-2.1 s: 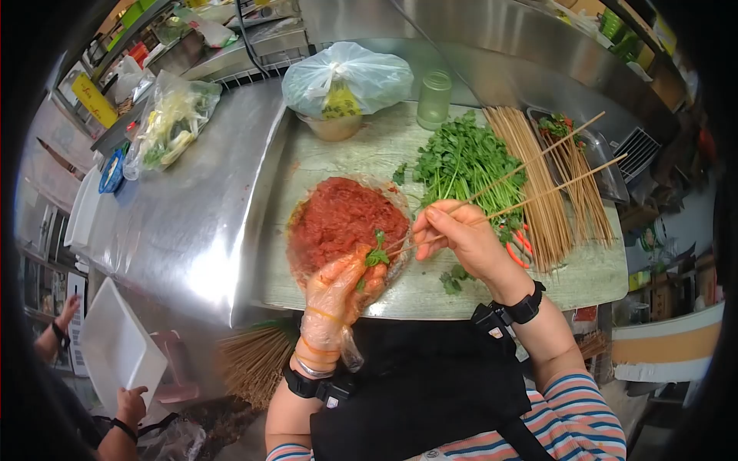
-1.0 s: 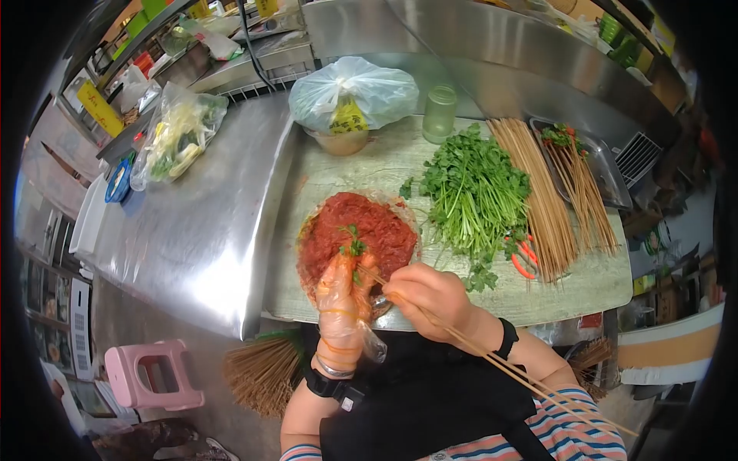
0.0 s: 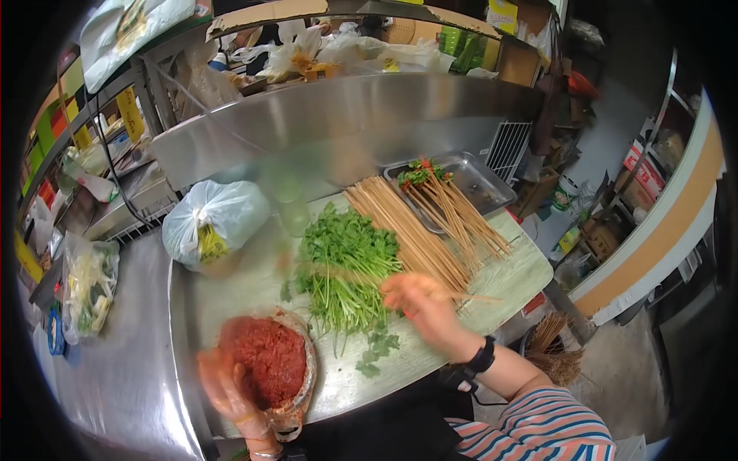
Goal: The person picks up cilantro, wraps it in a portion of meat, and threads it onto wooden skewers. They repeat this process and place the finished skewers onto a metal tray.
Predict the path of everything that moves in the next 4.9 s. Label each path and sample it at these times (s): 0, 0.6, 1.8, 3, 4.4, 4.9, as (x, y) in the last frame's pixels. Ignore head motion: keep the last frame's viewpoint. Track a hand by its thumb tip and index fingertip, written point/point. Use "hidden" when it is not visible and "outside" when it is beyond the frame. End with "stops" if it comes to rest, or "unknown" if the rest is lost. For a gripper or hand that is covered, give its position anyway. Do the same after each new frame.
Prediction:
pair of wooden skewers: (398, 285) (441, 217) hidden hidden hidden hidden
white plastic bag: hidden hidden (240, 97) (267, 276) hidden (491, 339)
left hand: (220, 372)/(201, 354) (236, 371)/(224, 355) (240, 372)/(232, 358) (242, 372)/(234, 359) (253, 368)/(244, 357) (252, 368)/(246, 358)
right hand: (405, 288)/(391, 282) (420, 217)/(414, 219) (348, 267)/(358, 270) (304, 258)/(296, 228) (435, 341)/(438, 335) (452, 361)/(450, 353)

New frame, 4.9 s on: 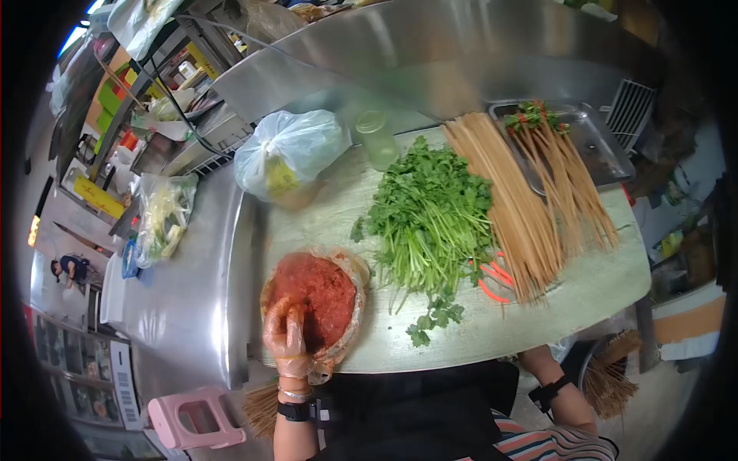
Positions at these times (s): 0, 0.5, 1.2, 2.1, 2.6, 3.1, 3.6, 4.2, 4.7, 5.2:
cilantro sprig: hidden hidden (473, 224) (471, 219) (423, 280) (331, 341) (332, 346) (319, 351) (319, 344) (335, 363)
left hand: (291, 311)/(289, 299) (288, 315)/(286, 302) (288, 317)/(286, 305) (286, 317)/(285, 306) (290, 322)/(276, 302) (331, 353)/(337, 351) (333, 361)/(339, 359) (300, 350)/(299, 345) (301, 353)/(297, 348) (323, 374)/(321, 368)
right hand: (516, 346)/(518, 336) (463, 229)/(470, 222) (463, 198)/(469, 203) (459, 194)/(465, 198) (397, 261)/(412, 264) (326, 348)/(327, 336) (324, 351)/(322, 338) (320, 358)/(314, 349) (315, 359)/(304, 334) (329, 371)/(327, 363)

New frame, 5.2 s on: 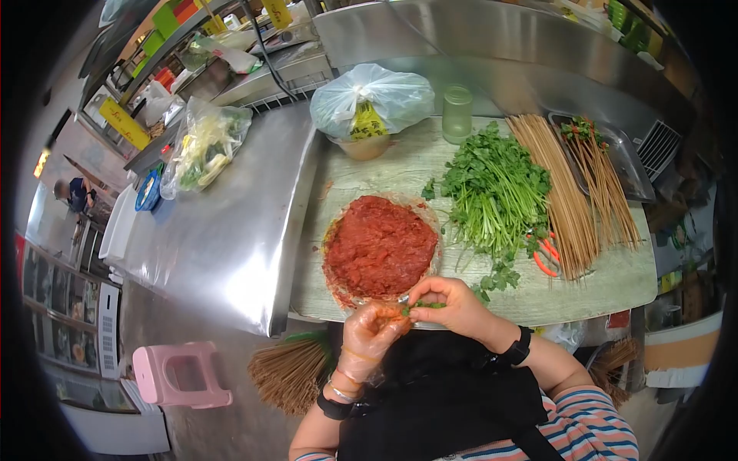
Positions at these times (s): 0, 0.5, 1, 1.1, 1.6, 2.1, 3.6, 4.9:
cilantro sprig: (420, 307) (434, 309) (439, 314) (437, 311) (438, 310) (438, 310) (391, 284) (416, 283)
portion of red meat: hidden hidden hidden (371, 258) (360, 250) (360, 252) (376, 277) (396, 287)
left hand: (402, 320)/(401, 313) (330, 413)/(334, 391) (373, 261)/(370, 253) (377, 260)/(373, 252) (356, 251)/(362, 242) (360, 256)/(357, 237) (379, 264)/(389, 257) (401, 282)/(409, 276)
right hand: (413, 314)/(412, 305) (449, 310)/(448, 304) (452, 312)/(450, 305) (453, 310)/(450, 303) (452, 310)/(450, 302) (452, 309)/(451, 301) (409, 278)/(405, 272) (564, 193)/(569, 199)

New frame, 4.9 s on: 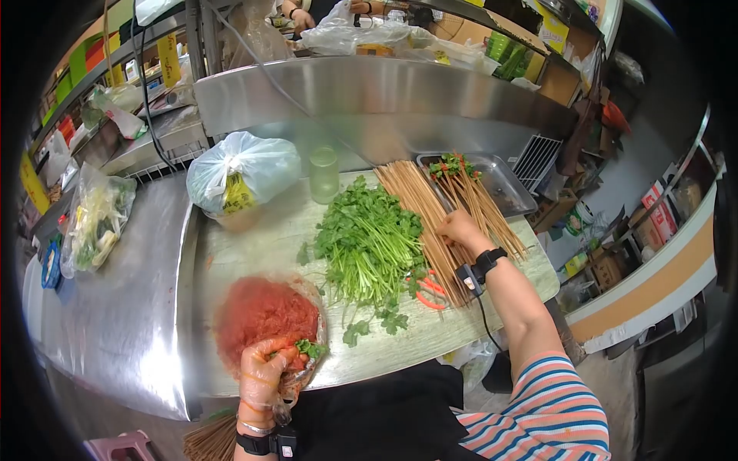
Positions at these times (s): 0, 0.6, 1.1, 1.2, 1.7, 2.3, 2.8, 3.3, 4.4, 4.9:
cilantro sprig: (306, 348) (267, 313) (291, 315) (296, 320) (300, 321) (290, 316) (265, 308) (264, 307) (281, 304) (255, 298)
portion of red meat: (288, 355) (253, 336) (259, 337) (264, 341) (269, 340) (268, 338) (254, 336) (253, 335) (251, 335) (226, 335)
pair of wooden skewers: (450, 225) (381, 253) (366, 323) (364, 309) (360, 275) (367, 263) (382, 342) (379, 368) (368, 368) (337, 327)
left hand: (291, 350)/(297, 343) (247, 341)/(240, 330) (258, 339)/(257, 325) (261, 343)/(260, 327) (268, 343)/(266, 326) (259, 340)/(266, 326) (245, 337)/(248, 320) (241, 338)/(245, 321) (244, 341)/(246, 321) (220, 342)/(218, 318)
right hand: (437, 230)/(444, 233) (392, 243)/(391, 238) (314, 342)/(308, 347) (333, 311)/(322, 323) (331, 276)/(320, 292) (320, 276)/(313, 292) (324, 337)/(314, 341) (313, 357)/(301, 353) (307, 354)/(295, 350) (344, 322)/(339, 328)

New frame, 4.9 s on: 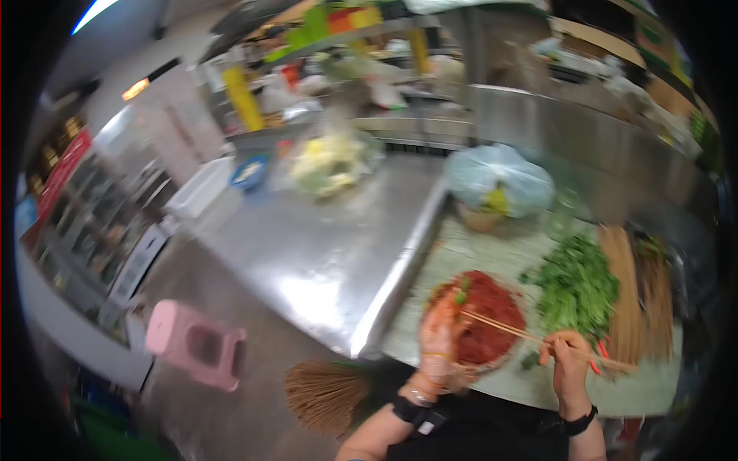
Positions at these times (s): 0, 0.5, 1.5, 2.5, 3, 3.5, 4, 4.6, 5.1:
cilantro sprig: (461, 292) (666, 245) hidden hidden hidden hidden hidden hidden hidden
pair of wooden skewers: (548, 342) (669, 295) hidden hidden hidden hidden hidden hidden hidden
clear plastic bag: hidden hidden (579, 256) (634, 251) (576, 450) hidden hidden hidden hidden
left hand: (450, 311)/(453, 292) (465, 319)/(460, 297) (465, 320)/(459, 300) (465, 320)/(462, 302) (466, 320)/(465, 302) (464, 319)/(458, 297) (433, 318)/(428, 302) (469, 321)/(464, 302) (472, 322)/(471, 303)
right hand: (557, 340)/(547, 344) (683, 297)/(680, 288) (638, 311)/(662, 288) (663, 260)/(656, 247) (580, 454)/(579, 452) (555, 399)/(562, 394) (557, 407)/(561, 401) (555, 405)/(561, 397) (606, 431)/(601, 428)

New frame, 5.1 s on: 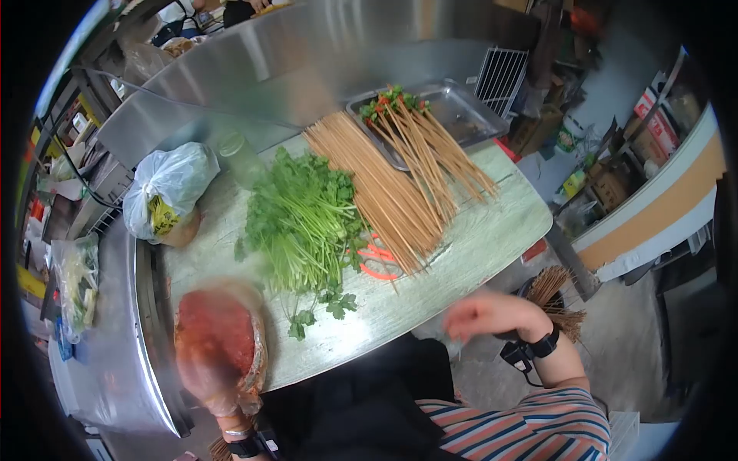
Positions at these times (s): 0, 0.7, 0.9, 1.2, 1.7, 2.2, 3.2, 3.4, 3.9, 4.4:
bunch of meat and cilantro skewers: (424, 150) (419, 131) (412, 124) (438, 112) (400, 146) stops
cilantro sprig: hidden hidden hidden hidden hidden hidden (328, 187) (306, 206) (272, 290) (243, 363)
right hand: (456, 336)/(449, 332) (449, 184)/(467, 140) (465, 174)/(472, 150) (489, 157)/(489, 147) (394, 161)/(395, 151) (299, 199)/(310, 195) (318, 159)/(316, 162) (296, 183)/(299, 188) (263, 280)/(268, 284) (251, 337)/(245, 337)

